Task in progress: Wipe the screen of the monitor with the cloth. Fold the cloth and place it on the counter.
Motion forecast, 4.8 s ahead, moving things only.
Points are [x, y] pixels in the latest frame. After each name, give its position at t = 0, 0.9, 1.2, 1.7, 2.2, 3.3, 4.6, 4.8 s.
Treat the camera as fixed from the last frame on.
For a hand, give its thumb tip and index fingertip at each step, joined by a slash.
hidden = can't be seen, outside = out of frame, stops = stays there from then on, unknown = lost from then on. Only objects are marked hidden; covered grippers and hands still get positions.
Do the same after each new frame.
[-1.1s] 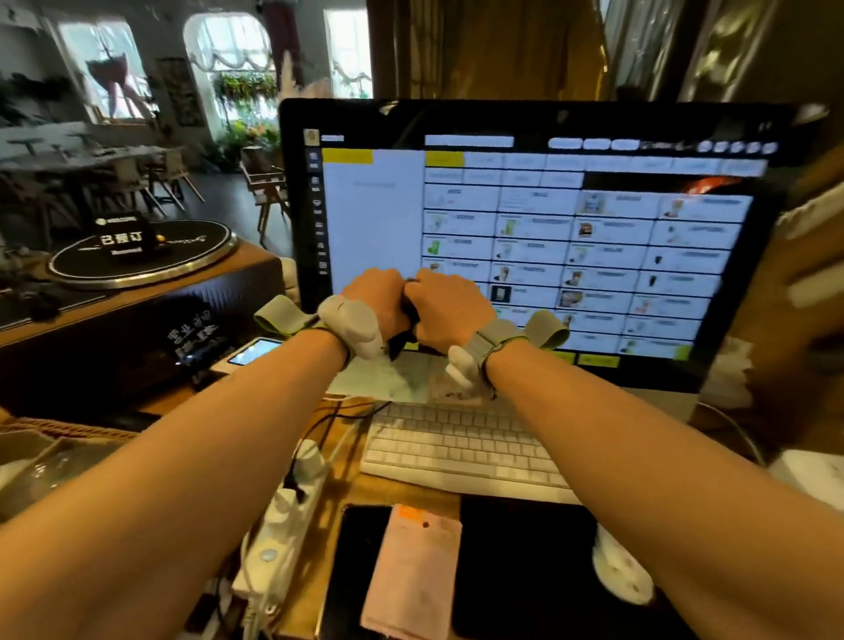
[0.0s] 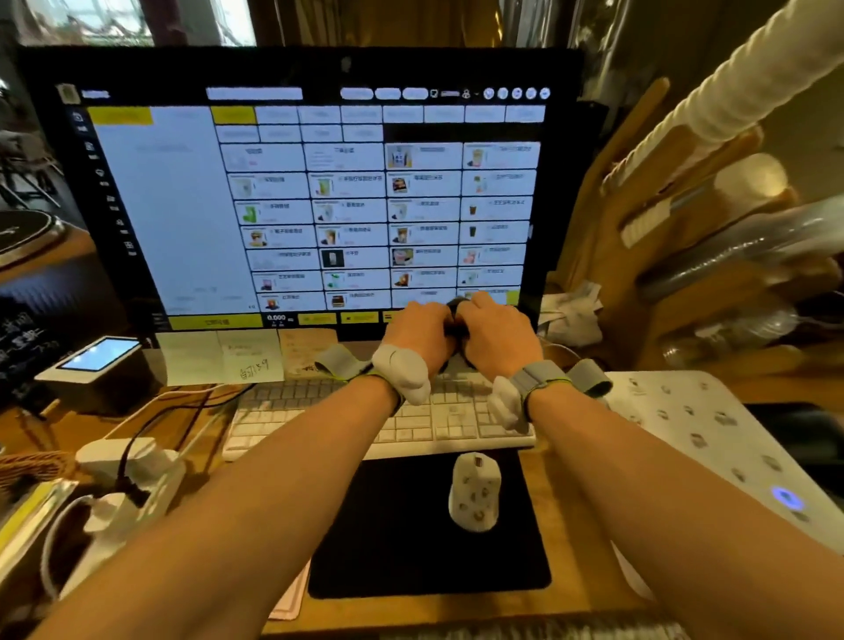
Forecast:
black cloth: [456, 323] [554, 321] [684, 321] outside outside outside outside outside
left hand: [450, 332]/[445, 343] [551, 263]/[553, 263] [700, 266]/[657, 274] outside outside outside outside outside
right hand: [470, 328]/[463, 319] [540, 297]/[554, 281] [734, 273]/[711, 271] outside outside outside outside outside

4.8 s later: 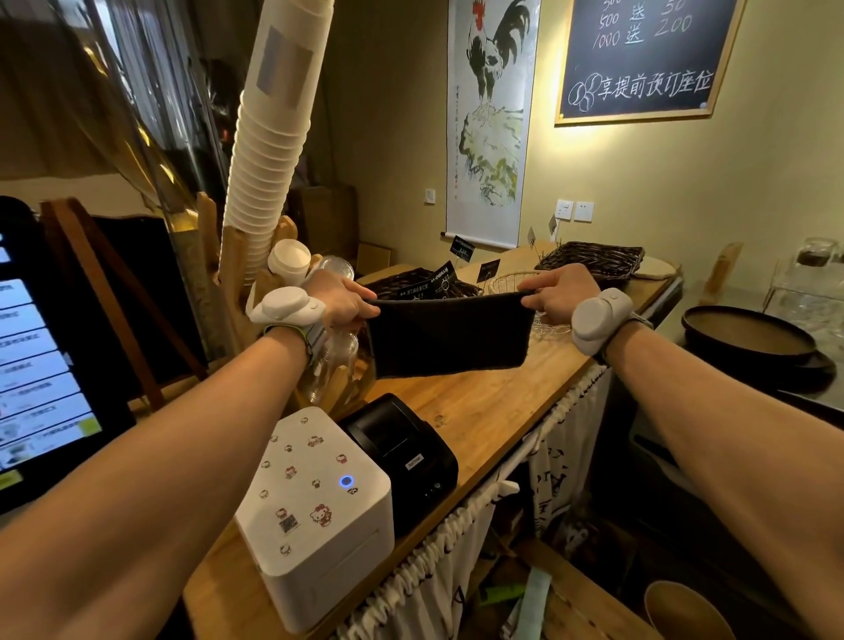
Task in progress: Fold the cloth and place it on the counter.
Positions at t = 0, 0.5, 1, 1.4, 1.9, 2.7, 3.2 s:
black cloth: [450, 334] [443, 354] [433, 342] [447, 341] [433, 322] [465, 352] [481, 389]
left hand: [372, 312]/[376, 303] [397, 295]/[400, 290] [438, 297]/[432, 285] [439, 266]/[445, 268] [432, 278]/[439, 248] [443, 352]/[440, 335] [464, 385]/[460, 381]
right hand: [531, 305]/[522, 291] [505, 304]/[494, 299] [471, 313]/[450, 302] [437, 282]/[442, 280] [453, 332]/[452, 323] [480, 347]/[473, 327] [489, 368]/[489, 371]

